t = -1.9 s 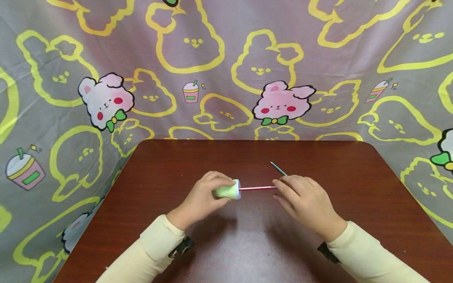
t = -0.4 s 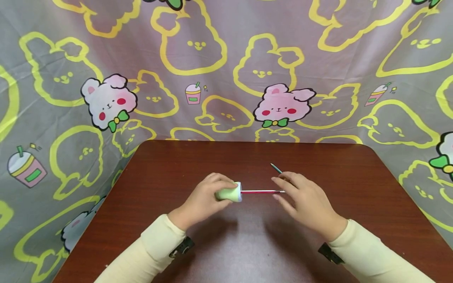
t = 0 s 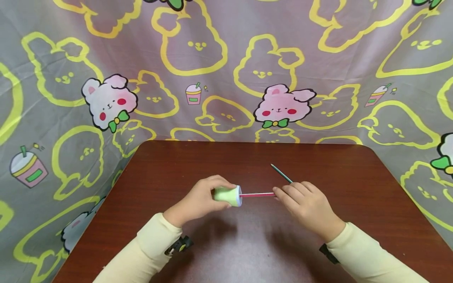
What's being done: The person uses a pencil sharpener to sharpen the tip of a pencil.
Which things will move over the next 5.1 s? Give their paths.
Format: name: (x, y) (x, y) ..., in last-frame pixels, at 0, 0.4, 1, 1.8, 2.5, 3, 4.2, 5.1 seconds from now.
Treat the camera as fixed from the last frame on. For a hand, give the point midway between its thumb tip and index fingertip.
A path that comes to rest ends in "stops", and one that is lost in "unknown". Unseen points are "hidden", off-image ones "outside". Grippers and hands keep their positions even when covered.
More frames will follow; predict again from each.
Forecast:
red striped pencil: (260, 194) (260, 196) (260, 195) (260, 192) (261, 206) (262, 199) (262, 202) (257, 190)
right hand: (276, 192) (272, 197) (271, 196) (277, 192) (275, 214) (271, 196) (272, 208) (271, 188)

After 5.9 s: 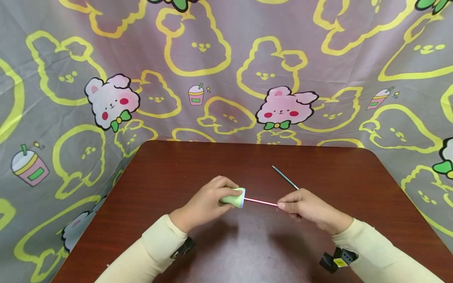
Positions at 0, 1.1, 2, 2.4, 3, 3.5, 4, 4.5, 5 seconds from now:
red striped pencil: (263, 203) (262, 199) (262, 194) (262, 192) (263, 200) (264, 196) (264, 195) (263, 202) (265, 203)
right hand: (276, 208) (278, 198) (274, 193) (277, 192) (273, 204) (274, 200) (277, 194) (274, 208) (276, 207)

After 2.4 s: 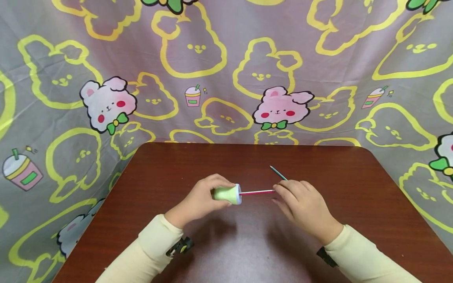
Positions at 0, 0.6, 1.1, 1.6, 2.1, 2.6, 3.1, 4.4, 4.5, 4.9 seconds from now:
light green pencil sharpener: (227, 193) (230, 197) (230, 196) (229, 196) (231, 198) (232, 198) (232, 197) (227, 190) (224, 189) (222, 184)
red striped pencil: (259, 192) (260, 200) (261, 196) (261, 195) (261, 202) (263, 203) (263, 200) (263, 196) (265, 193) (269, 187)
left hand: (233, 197) (235, 199) (235, 198) (235, 198) (235, 200) (236, 201) (237, 199) (232, 195) (229, 193) (226, 188)
right hand: (274, 192) (270, 204) (272, 200) (274, 194) (272, 207) (273, 207) (274, 204) (279, 200) (283, 199) (285, 195)

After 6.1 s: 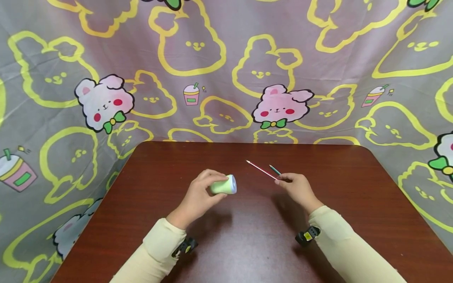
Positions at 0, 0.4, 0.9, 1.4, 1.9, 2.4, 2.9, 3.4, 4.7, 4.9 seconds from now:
red striped pencil: (265, 173) (262, 172) (260, 173) (260, 177) (258, 181) stops
teal striped pencil: (277, 172) (277, 172) (277, 172) (277, 172) (277, 172) (277, 172) (277, 172) (277, 172) (277, 172) (290, 175)
right hand: (277, 181) (272, 180) (269, 181) (268, 183) (267, 186) (265, 189) (265, 189) (266, 178) (288, 181) (288, 182)

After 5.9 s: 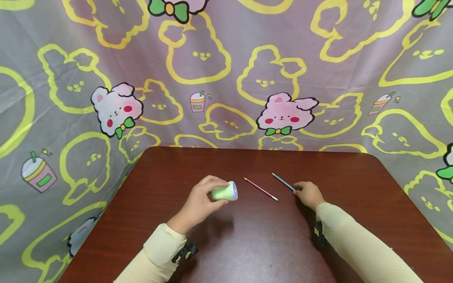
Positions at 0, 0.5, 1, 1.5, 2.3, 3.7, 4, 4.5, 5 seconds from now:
light green pencil sharpener: (224, 191) (225, 191) (223, 192) (222, 191) (224, 193) (230, 199) (230, 202) (231, 203) (227, 200)
teal striped pencil: (286, 184) (291, 180) (291, 178) (286, 183) (270, 197) (256, 214) (255, 217) (254, 216) (245, 213)
left hand: (228, 195) (228, 195) (226, 195) (225, 194) (227, 196) (234, 203) (234, 205) (236, 206) (232, 203)
right hand: (294, 190) (298, 186) (300, 182) (298, 186) (287, 196) (271, 199) (272, 197) (268, 202) (266, 196)

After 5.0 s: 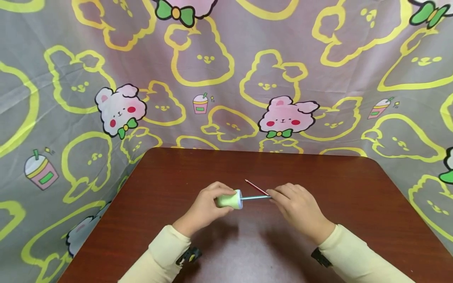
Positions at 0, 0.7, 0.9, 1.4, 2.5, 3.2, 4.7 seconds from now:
right hand: (268, 196) (270, 210) (268, 204) (270, 199) (274, 200) (269, 207) (270, 199)

